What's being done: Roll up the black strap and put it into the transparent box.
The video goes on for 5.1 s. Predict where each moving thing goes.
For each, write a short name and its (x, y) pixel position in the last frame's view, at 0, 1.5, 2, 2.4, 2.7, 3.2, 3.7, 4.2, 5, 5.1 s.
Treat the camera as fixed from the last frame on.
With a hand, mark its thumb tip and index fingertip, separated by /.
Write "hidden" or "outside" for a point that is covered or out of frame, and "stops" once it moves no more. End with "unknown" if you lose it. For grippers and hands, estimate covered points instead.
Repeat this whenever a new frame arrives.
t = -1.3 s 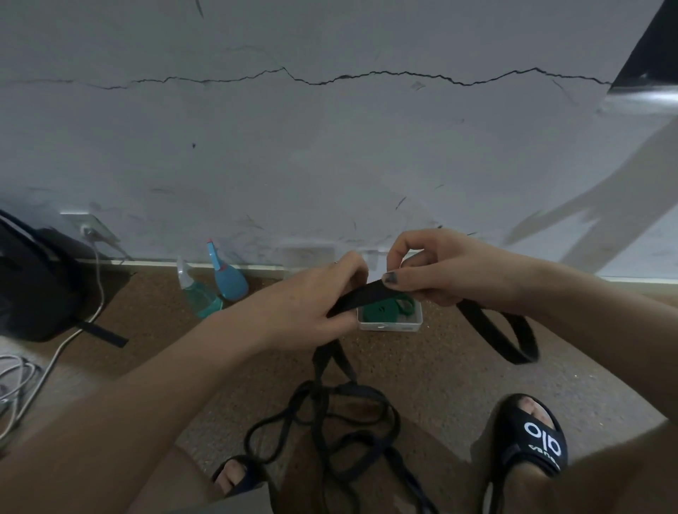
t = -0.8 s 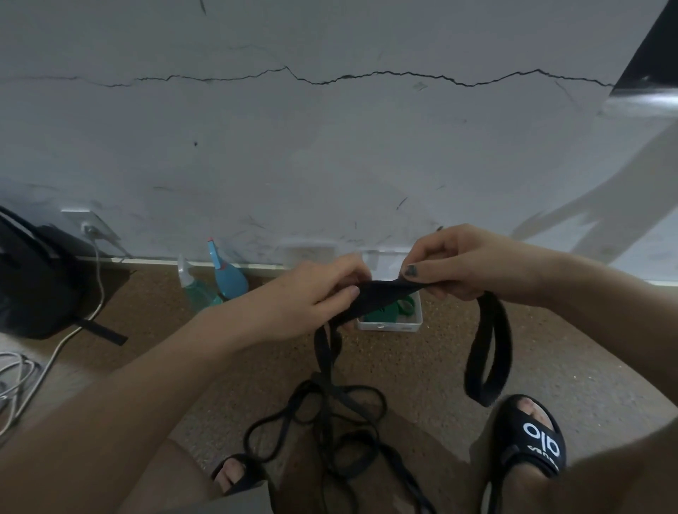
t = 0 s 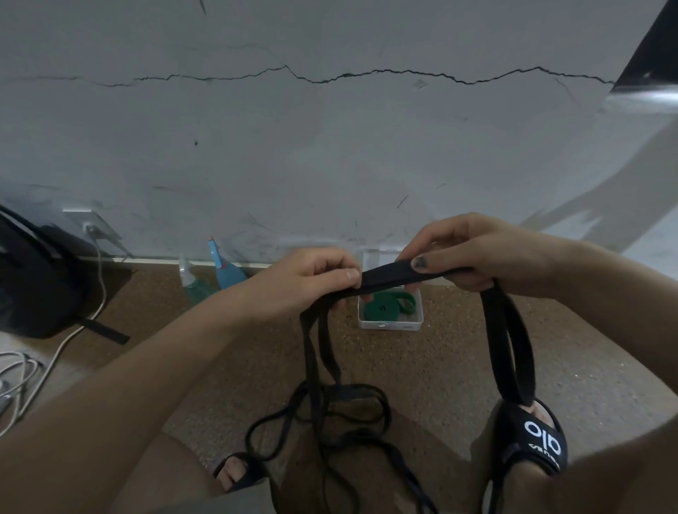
black strap: (387, 276) (383, 263) (395, 243) (393, 244) (389, 257) (377, 274) (382, 253) (385, 279) (396, 271) (393, 273)
left hand: (353, 274)/(359, 291) (370, 293)/(376, 278) (370, 266)/(373, 270) (353, 260)/(363, 256) (341, 256)/(364, 251) (363, 263)/(370, 266) (335, 268)/(336, 290) (364, 268)/(357, 294) (359, 292)/(351, 309) (360, 307)/(356, 304)
right hand: (419, 267)/(402, 271) (392, 249)/(425, 264) (422, 216)/(454, 231) (427, 219)/(466, 229) (432, 250)/(438, 276) (367, 255)/(392, 281) (425, 222)/(454, 245) (391, 248)/(388, 286) (440, 238)/(474, 256) (445, 239)/(476, 257)

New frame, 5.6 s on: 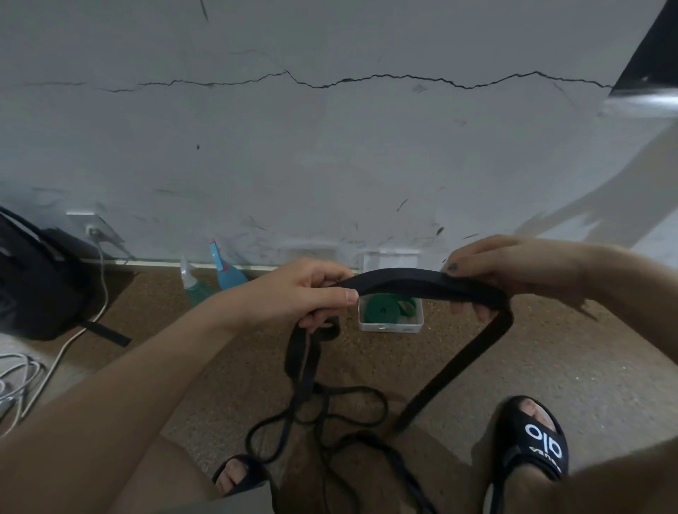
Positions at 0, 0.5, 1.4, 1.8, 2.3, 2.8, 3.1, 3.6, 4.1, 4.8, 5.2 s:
black strap: (403, 281) (387, 297) (401, 315) (367, 302) (387, 279) (407, 256) (407, 256) (414, 256) (414, 256) (412, 256) (412, 297)
left hand: (358, 295)/(366, 303) (373, 304)/(372, 311) (378, 323)/(374, 324) (355, 304)/(373, 291) (328, 291)/(338, 269) (326, 278)/(320, 263) (302, 273)/(313, 283) (287, 290)/(298, 279) (281, 246)/(291, 247) (269, 238)/(275, 241) (275, 208)/(282, 210)
right hand: (443, 271)/(444, 296) (372, 272)/(370, 302) (360, 298)/(375, 317) (367, 288)/(392, 308) (394, 261)/(432, 280) (427, 242)/(447, 271) (439, 244)/(470, 261) (438, 243)/(472, 255) (448, 248)/(471, 267) (440, 247)/(457, 272) (435, 303)/(437, 318)

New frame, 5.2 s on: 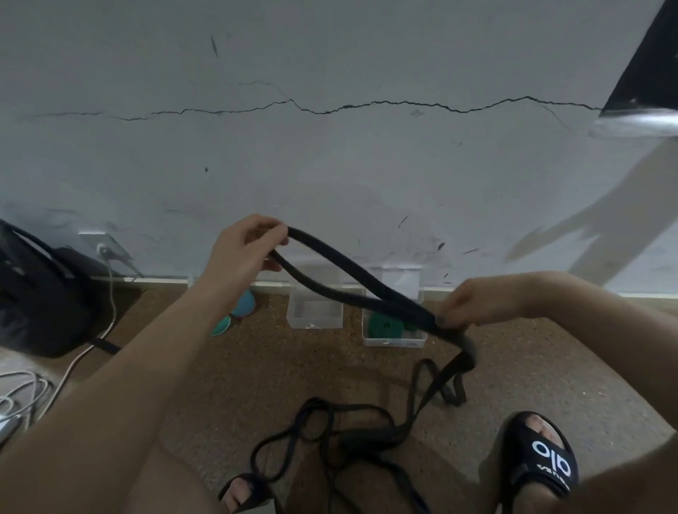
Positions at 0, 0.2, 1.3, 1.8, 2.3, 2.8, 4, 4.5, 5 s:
black strap: (413, 314) (363, 380) (364, 314) (365, 305) (354, 302) (349, 307) (351, 314) (353, 320) (345, 306)
left hand: (281, 229)/(287, 231) (340, 254)/(342, 246) (380, 261)/(380, 243) (369, 264)/(369, 241) (364, 261)/(362, 246) (370, 267)/(367, 252) (365, 256)/(353, 256) (356, 274)/(353, 269) (366, 263)/(361, 254)
right hand: (436, 319)/(439, 334) (410, 312)/(396, 310) (373, 249)/(386, 249) (370, 249)/(378, 246) (363, 254)/(348, 256) (359, 260)/(359, 272) (372, 251)/(379, 255) (366, 272)/(372, 270) (359, 258)/(356, 269)

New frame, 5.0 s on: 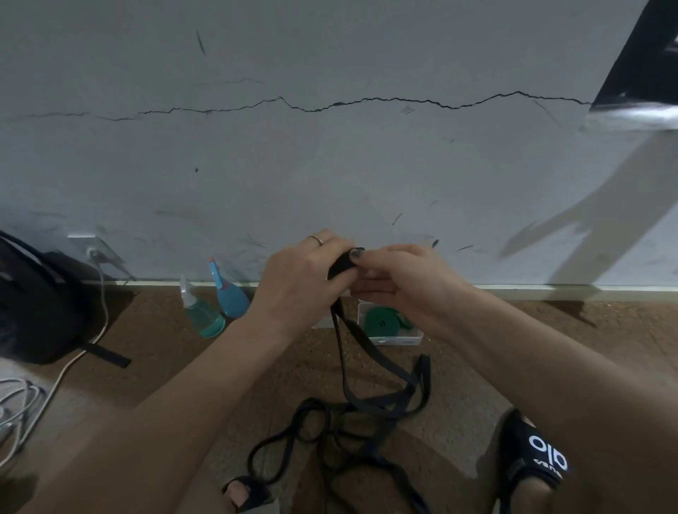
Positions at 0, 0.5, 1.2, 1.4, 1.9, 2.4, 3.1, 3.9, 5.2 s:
black strap: (338, 305) (337, 307) (338, 294) (334, 276) (337, 268) (338, 269) (348, 250) (340, 278) (333, 291)
left hand: (358, 261)/(353, 252) (366, 262)/(359, 249) (365, 261)/(359, 251) (361, 270)/(351, 263) (359, 268)/(349, 261) (362, 267)/(348, 261) (364, 253)/(365, 241) (351, 280)/(346, 264) (342, 276)/(345, 279)
right hand: (351, 257)/(348, 268) (350, 260)/(342, 273) (352, 257)/(341, 263) (343, 274)/(340, 279) (349, 262)/(342, 272) (347, 258)/(341, 270) (364, 219)/(316, 248) (336, 252)/(324, 285) (347, 249)/(334, 298)

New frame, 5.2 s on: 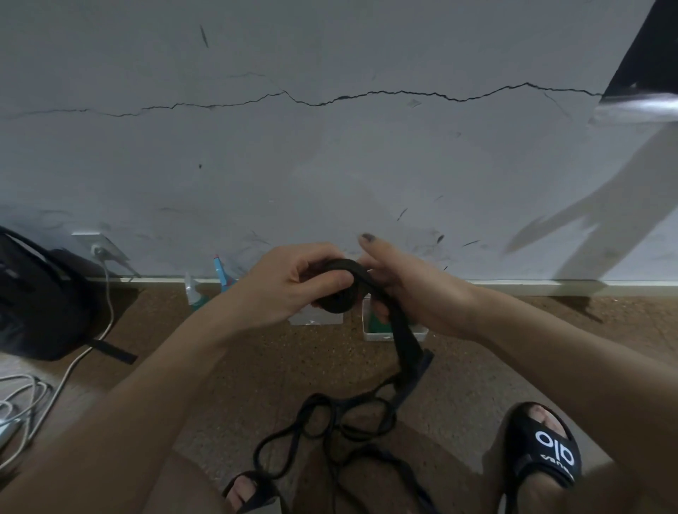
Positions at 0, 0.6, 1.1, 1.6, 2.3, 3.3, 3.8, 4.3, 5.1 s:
black strap: (341, 286) (328, 277) (333, 266) (345, 295) (343, 292) (345, 298) (344, 309) (347, 305) (320, 290)
left hand: (350, 271)/(353, 275) (334, 260)/(338, 266) (335, 251)/(341, 254) (353, 285)/(359, 280) (352, 283)/(356, 277) (355, 296)/(359, 285) (359, 312)/(362, 293) (363, 296)/(362, 288) (328, 276)/(338, 268)
right hand: (355, 244)/(342, 293) (354, 280)/(358, 284) (348, 255)/(348, 273) (350, 276)/(343, 295) (358, 279)/(352, 295) (343, 290)/(339, 305) (333, 292)/(340, 313) (340, 285)/(341, 302) (361, 300)/(373, 293)

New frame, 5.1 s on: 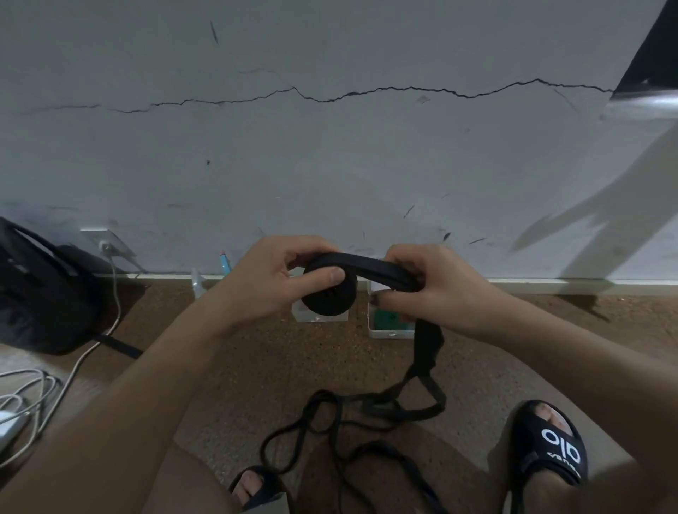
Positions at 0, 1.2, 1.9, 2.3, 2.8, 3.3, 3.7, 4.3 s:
black strap: (332, 285) (335, 269) (344, 283) (353, 302) (349, 299) (348, 305) (347, 307) (353, 311)
left hand: (340, 270)/(349, 263) (336, 249)/(349, 243) (357, 260)/(360, 251) (365, 298)/(362, 291) (360, 288)/(368, 281) (360, 285)/(369, 279) (362, 289)/(368, 283) (370, 308)/(370, 296)
right hand: (372, 295)/(384, 288) (368, 259)/(343, 268) (362, 263)/(340, 283) (351, 279)/(352, 307) (362, 281)/(353, 301) (363, 279)/(349, 300) (364, 283)/(350, 308) (350, 289)/(354, 309)

